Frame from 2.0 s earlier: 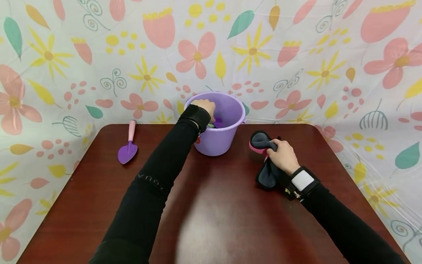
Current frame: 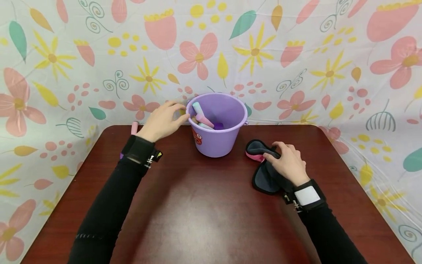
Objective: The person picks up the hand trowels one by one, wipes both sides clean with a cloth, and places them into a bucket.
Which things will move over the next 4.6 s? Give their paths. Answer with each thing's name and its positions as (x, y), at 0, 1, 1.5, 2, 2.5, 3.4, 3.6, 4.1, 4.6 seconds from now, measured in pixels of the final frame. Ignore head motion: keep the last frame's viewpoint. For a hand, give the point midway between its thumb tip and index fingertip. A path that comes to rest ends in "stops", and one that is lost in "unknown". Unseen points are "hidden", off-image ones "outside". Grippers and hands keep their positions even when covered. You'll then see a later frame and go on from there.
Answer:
purple pointed trowel with pink handle: (133, 134) (133, 134) (130, 145) (125, 146) (127, 149) (159, 150) (168, 153) (188, 155) (208, 154)
pink and dark gray cloth: (266, 168) (266, 168) (266, 168) (266, 168) (267, 167) (274, 157) (274, 154) (271, 148) (247, 150)
left hand: (194, 113) (141, 132) (141, 138) (137, 138) (130, 143) (150, 152) (160, 158) (181, 167) (201, 164)
right hand: (275, 149) (271, 150) (266, 150) (265, 153) (271, 152) (279, 144) (281, 141) (278, 133) (253, 135)

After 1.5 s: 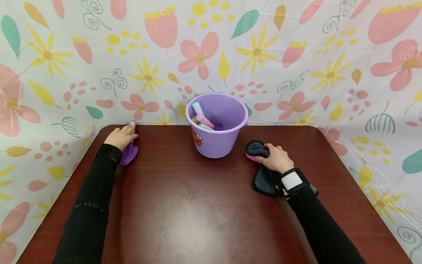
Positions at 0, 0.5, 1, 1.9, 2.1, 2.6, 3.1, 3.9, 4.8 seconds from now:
purple pointed trowel with pink handle: (131, 147) (126, 147) (128, 150) (163, 152) (174, 156) (194, 159) (214, 157) (216, 148) (214, 147)
pink and dark gray cloth: (266, 169) (266, 169) (267, 168) (275, 158) (276, 156) (273, 149) (249, 151) (234, 158) (231, 157)
left hand: (139, 138) (135, 138) (128, 143) (149, 152) (159, 159) (181, 168) (202, 166) (212, 154) (213, 154)
right hand: (266, 151) (265, 154) (271, 153) (280, 146) (282, 142) (280, 134) (255, 136) (226, 150) (227, 139)

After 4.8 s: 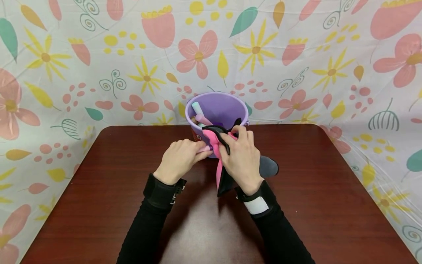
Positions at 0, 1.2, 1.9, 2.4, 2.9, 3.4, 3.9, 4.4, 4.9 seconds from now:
purple pointed trowel with pink handle: (211, 148) (206, 142) (212, 145) (215, 144) (215, 142) (211, 138) (214, 140) (211, 143) (215, 139)
pink and dark gray cloth: (231, 157) (242, 152) (228, 154) (233, 152) (236, 149) (262, 140) (242, 145) (228, 152) (246, 143)
right hand: (227, 139) (243, 137) (223, 142) (231, 135) (238, 132) (269, 122) (243, 131) (227, 143) (250, 130)

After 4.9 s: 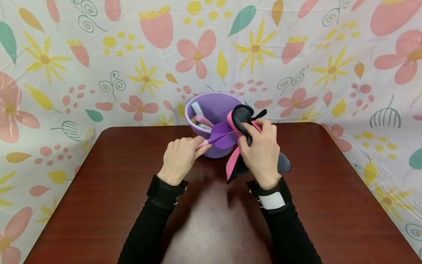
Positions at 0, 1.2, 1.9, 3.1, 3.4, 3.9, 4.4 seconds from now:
purple pointed trowel with pink handle: (215, 139) (230, 143) (237, 152) (233, 147) (238, 152) (241, 158) (234, 150)
pink and dark gray cloth: (246, 143) (237, 153) (251, 143) (245, 149) (244, 151) (260, 141) (258, 142)
left hand: (211, 148) (227, 154) (230, 162) (227, 158) (232, 164) (230, 168) (225, 161)
right hand: (250, 129) (256, 132) (273, 127) unknown

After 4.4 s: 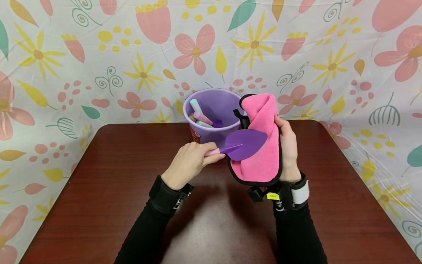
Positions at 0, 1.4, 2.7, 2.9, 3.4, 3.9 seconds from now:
purple pointed trowel with pink handle: (233, 148) (222, 135) (208, 109) (212, 110) (216, 114) (221, 119)
pink and dark gray cloth: (258, 140) hidden (290, 146) (291, 149) (287, 163) (283, 168)
left hand: (224, 159) (215, 148) (204, 115) (210, 112) (217, 113) (225, 110)

